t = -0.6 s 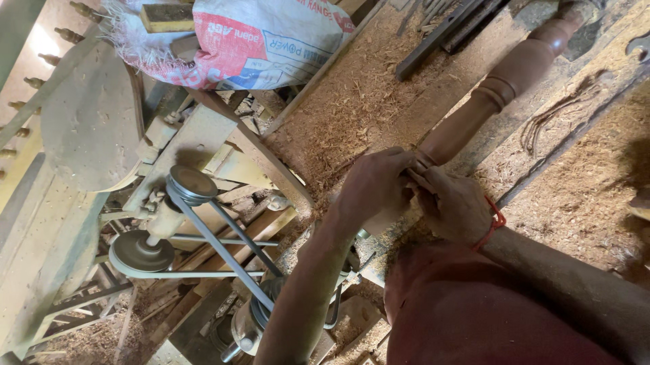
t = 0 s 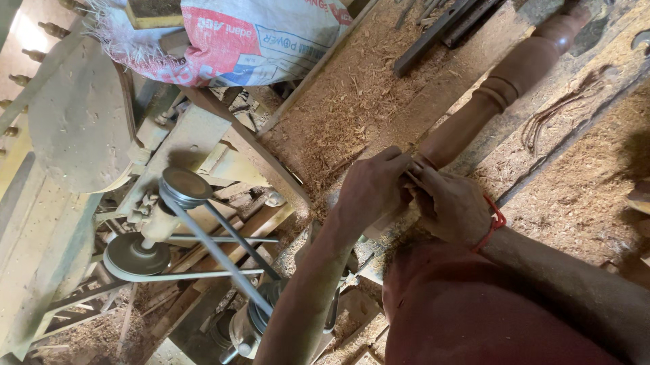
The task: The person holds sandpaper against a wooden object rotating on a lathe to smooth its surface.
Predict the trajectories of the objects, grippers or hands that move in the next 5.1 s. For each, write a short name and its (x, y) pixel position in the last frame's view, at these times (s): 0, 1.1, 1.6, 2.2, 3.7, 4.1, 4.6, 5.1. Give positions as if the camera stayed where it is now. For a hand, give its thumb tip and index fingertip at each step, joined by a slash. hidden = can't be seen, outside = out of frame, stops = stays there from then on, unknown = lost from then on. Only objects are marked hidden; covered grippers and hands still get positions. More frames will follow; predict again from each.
folded piece of sandpaper: (412, 174) (409, 178) (408, 178) (409, 179) (544, 214) (536, 237) (439, 192) (406, 188)
left hand: (409, 187)/(410, 169) (405, 186)/(406, 167) (405, 181)/(405, 167) (406, 184)/(405, 165) (407, 211)/(414, 195) (406, 212)/(412, 195) (395, 191)/(408, 170) (401, 203)/(405, 184)
right hand: (417, 194)/(411, 170) (421, 198)/(415, 170) (422, 197)/(414, 171) (426, 193)/(415, 170) (532, 224)/(564, 213) (524, 246)/(544, 231) (458, 210)/(453, 202) (428, 203)/(421, 177)

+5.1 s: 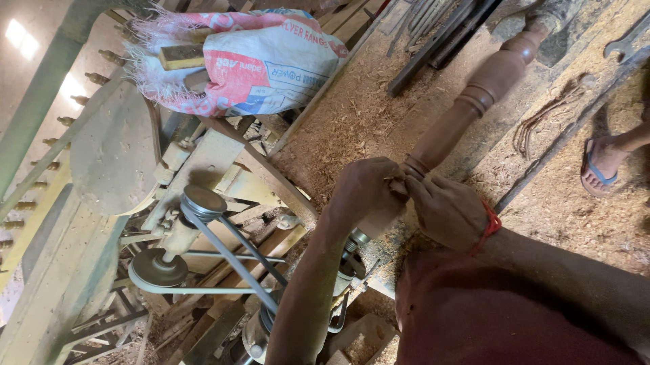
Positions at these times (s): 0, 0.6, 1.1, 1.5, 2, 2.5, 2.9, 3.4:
left hand: (396, 201)/(397, 183) (405, 194)/(409, 176) (402, 201)/(406, 184) (400, 198)/(399, 177) (396, 200)/(393, 178) (394, 201)/(389, 186) (389, 204)/(386, 184) (396, 210)/(392, 187)
right hand: (421, 200)/(412, 175) (417, 196)/(415, 171) (424, 205)/(411, 176) (424, 205)/(410, 170) (414, 205)/(407, 170) (409, 201)/(406, 177) (408, 207)/(408, 193) (416, 203)/(409, 191)

